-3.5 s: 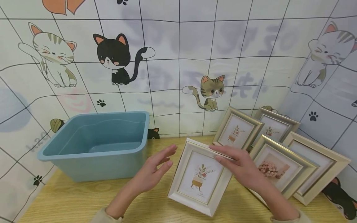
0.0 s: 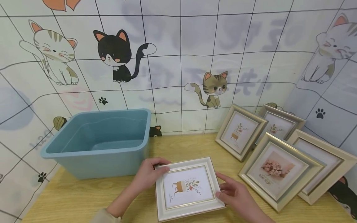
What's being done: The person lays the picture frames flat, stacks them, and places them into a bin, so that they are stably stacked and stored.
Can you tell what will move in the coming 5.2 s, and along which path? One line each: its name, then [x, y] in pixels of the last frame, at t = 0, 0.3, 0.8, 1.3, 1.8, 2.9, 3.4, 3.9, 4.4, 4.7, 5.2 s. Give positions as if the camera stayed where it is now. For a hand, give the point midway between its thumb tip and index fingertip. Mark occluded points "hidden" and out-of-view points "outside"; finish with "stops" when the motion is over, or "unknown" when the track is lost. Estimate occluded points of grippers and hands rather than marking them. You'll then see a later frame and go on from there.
right hand: [218, 184] [219, 190] [218, 195] [217, 195] [217, 195] [219, 185] [253, 155] [291, 140] [292, 142] [291, 144] [290, 149]

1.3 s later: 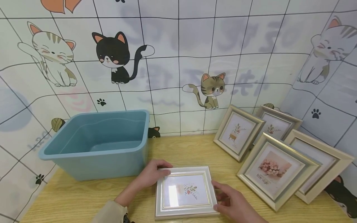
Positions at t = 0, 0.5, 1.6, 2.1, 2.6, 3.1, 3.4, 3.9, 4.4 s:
gold picture frame with pink roses print: [274, 169] [274, 169] [274, 169] [274, 169] [274, 169] [274, 169] [274, 169] [273, 171] [260, 173]
right hand: [216, 195] [215, 195] [218, 186] [251, 155] [288, 140] [289, 142] [287, 144] [287, 149] [281, 149]

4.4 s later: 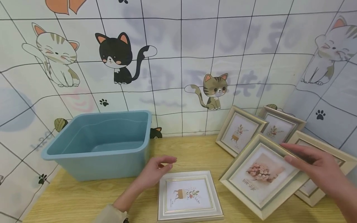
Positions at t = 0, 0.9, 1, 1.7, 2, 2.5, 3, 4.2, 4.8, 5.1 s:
gold picture frame with pink roses print: [264, 175] [214, 188] [212, 189] [208, 190] [208, 190] [209, 184] [200, 184] [190, 188] [189, 192] [189, 192]
left hand: [177, 163] [205, 164] [205, 164] [204, 166] [201, 168] [191, 170] [181, 166] [176, 167] [176, 171] [176, 171]
right hand: [284, 150] [239, 161] [238, 162] [235, 165] [234, 166] [236, 162] [226, 168] [219, 188] [218, 191] [218, 191]

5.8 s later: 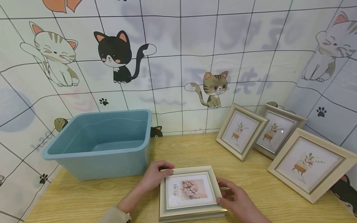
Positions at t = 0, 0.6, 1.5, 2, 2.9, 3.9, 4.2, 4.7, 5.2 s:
gold picture frame with plant print: [239, 131] [239, 131] [239, 131] [239, 131] [239, 132] [239, 138] [231, 154] [209, 178] [201, 182]
left hand: [176, 170] [176, 170] [176, 169] [176, 170] [176, 169] [176, 166] [179, 159] [189, 155] [192, 155]
right hand: [219, 190] [224, 183] [268, 125] [265, 113] [257, 115] [269, 120] [259, 132] [238, 151] [229, 157]

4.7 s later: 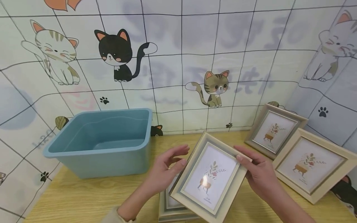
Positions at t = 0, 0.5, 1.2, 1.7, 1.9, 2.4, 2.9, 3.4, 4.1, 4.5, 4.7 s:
gold picture frame with plant print: [209, 177] [201, 182] [201, 182] [204, 178] [203, 175] [202, 172] [196, 176] [189, 182] stops
left hand: [189, 154] [192, 154] [191, 158] [188, 160] [186, 161] [180, 161] [176, 158] [175, 160] [175, 162] stops
right hand: [238, 151] [229, 157] [230, 155] [232, 153] [233, 152] [233, 153] [228, 170] [222, 186] stops

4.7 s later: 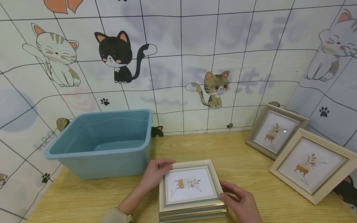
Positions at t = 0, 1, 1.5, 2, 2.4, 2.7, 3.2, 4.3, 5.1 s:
light wood picture frame with plant print: [310, 164] [310, 164] [310, 164] [310, 164] [310, 164] [309, 164] [309, 166] [270, 158] [210, 189]
left hand: [176, 164] [176, 165] [176, 165] [176, 164] [176, 164] [176, 164] [176, 164] [182, 159] [204, 162]
right hand: [222, 188] [260, 158] [322, 131] [338, 135] [335, 137] [328, 138] [329, 142] [305, 136] [235, 158]

